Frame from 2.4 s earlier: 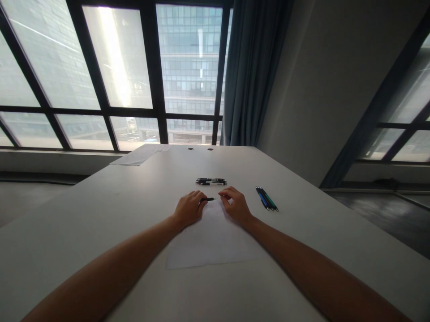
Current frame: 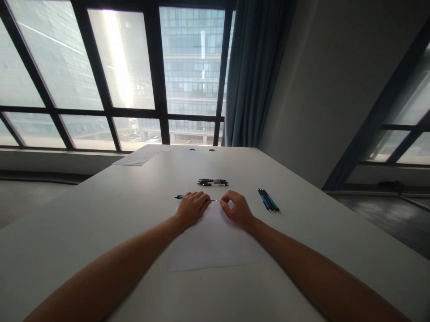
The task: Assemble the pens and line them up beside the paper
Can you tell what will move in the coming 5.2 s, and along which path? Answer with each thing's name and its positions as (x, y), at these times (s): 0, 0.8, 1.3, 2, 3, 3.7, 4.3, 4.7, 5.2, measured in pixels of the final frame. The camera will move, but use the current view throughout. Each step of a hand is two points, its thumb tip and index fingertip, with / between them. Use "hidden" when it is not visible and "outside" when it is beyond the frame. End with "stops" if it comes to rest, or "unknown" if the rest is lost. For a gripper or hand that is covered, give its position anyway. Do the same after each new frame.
left hand: (210, 202)/(209, 203) (212, 204)/(212, 203) (212, 203)/(211, 203) (212, 204)/(211, 201) (211, 202)/(210, 203) (207, 197)/(207, 199) (208, 198)/(207, 199) (209, 199)/(208, 201) (199, 201)/(210, 189)
right hand: (223, 202)/(223, 205) (218, 203)/(217, 204) (217, 202)/(218, 203) (231, 198)/(231, 199) (222, 198)/(220, 201) (231, 192)/(230, 197) (226, 197)/(225, 198) (223, 199)/(222, 200) (227, 200)/(227, 202)

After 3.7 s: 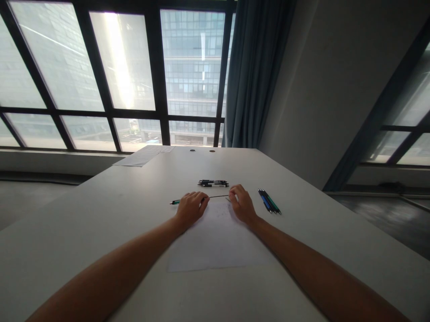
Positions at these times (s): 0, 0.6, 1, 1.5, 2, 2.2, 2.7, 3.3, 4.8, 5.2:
green pen with black grip: (185, 200) (186, 200) (186, 200) (187, 197) (207, 200) (210, 202) (209, 204) (208, 208) (204, 190) (202, 196)
thin pen refill: (219, 196) (216, 197) (216, 198) (221, 199) (223, 202) (224, 203) (219, 199) (220, 200) hidden hidden
left hand: (208, 198)/(207, 200) (209, 199)/(208, 200) (210, 200)/(208, 202) (199, 201)/(210, 190) (207, 202)/(212, 194) (210, 205)/(214, 200) (200, 203)/(208, 198) (213, 211)/(215, 207) (200, 196)/(209, 185) (200, 202)/(213, 194)
right hand: (231, 193)/(230, 198) (226, 198)/(226, 199) (223, 200)/(223, 201) (228, 201)/(228, 203) (221, 201)/(219, 196) (218, 203)/(217, 201) (218, 209)/(219, 209) (226, 201)/(225, 201) (229, 198)/(228, 198) (228, 195)/(226, 197)

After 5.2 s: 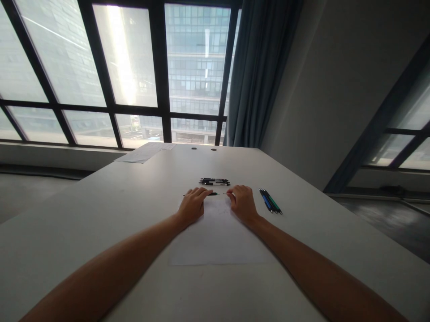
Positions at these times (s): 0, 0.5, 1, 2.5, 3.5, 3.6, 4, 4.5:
small silver pen tip: hidden hidden hidden (234, 195) (222, 197) stops
left hand: (200, 200)/(214, 192) (201, 201)/(213, 192) (201, 202)/(216, 193) (203, 203)/(216, 195) (209, 199)/(214, 196) stops
right hand: (229, 193)/(227, 195) (226, 193)/(225, 196) (225, 194)/(224, 198) (235, 194)/(233, 196) (225, 196)/(223, 197) (224, 197)/(222, 197) (222, 198)/(220, 199) (221, 198)/(219, 200)

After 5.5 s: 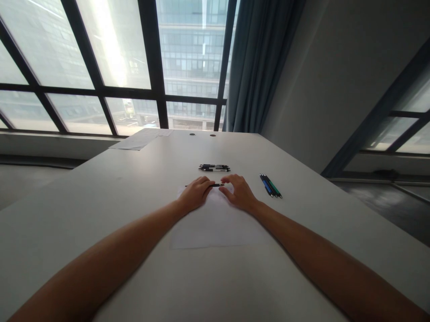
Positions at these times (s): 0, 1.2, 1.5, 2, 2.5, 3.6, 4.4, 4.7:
green pen with black grip: (207, 185) (214, 186) (218, 180) (225, 182) (234, 185) (244, 175) (238, 182) (238, 182)
left hand: (212, 187)/(217, 184) (212, 188)/(218, 185) (210, 184)/(212, 181) (212, 185)/(210, 185) (205, 182)/(207, 187) stops
right hand: (220, 185)/(221, 185) (220, 185)/(220, 189) (231, 177)/(230, 183) (224, 186)/(216, 183) (215, 195)/(225, 193) (235, 166)/(229, 174) (222, 191)/(227, 193) (222, 191)/(228, 193)

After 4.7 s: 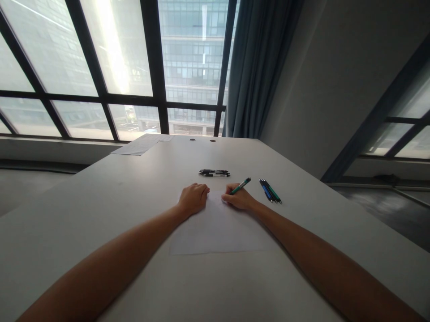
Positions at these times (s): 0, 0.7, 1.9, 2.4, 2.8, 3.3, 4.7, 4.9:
green pen with black grip: (238, 188) (221, 189) (279, 183) (277, 192) stops
black and clear pen: (214, 175) (214, 175) (214, 175) (214, 175) (214, 175) (219, 176) (210, 186) (202, 180)
left hand: (207, 190)/(207, 195) (221, 207)/(226, 195) (212, 199)/(213, 201) (211, 198)/(214, 200) (210, 199)/(214, 200) (211, 198)/(214, 201) (208, 183)/(207, 185) (205, 178)/(202, 183)
right hand: (223, 197)/(228, 199) (226, 187)/(221, 173) (273, 182)/(274, 180) (272, 186)/(271, 185) (245, 178)/(243, 176) (230, 180)/(229, 180) (218, 197)/(214, 191) (218, 194)/(216, 191)

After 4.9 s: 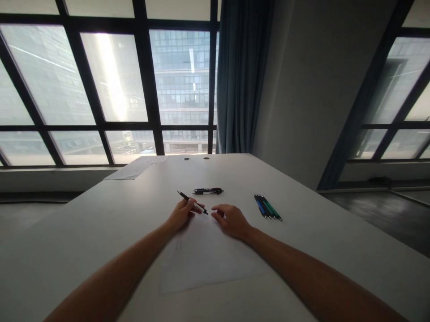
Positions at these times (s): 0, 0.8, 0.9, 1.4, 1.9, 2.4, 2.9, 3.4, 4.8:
black and clear pen: (193, 202) (202, 205) (204, 208) (208, 208) (207, 208) (202, 213) stops
left hand: (197, 199)/(196, 204) (200, 206)/(206, 203) (202, 209)/(207, 205) (203, 212)/(204, 210) (201, 206)/(200, 213) (210, 216)/(210, 210) (207, 214)/(211, 208) (208, 217)/(209, 214) (207, 216)/(209, 212)
right hand: (213, 214)/(210, 211) (214, 210)/(214, 200) (214, 210)/(214, 202) (220, 208)/(218, 206) (219, 204)/(217, 207) (214, 209)/(215, 214) (216, 208)/(217, 218) (213, 209)/(216, 220) (214, 213)/(214, 211)

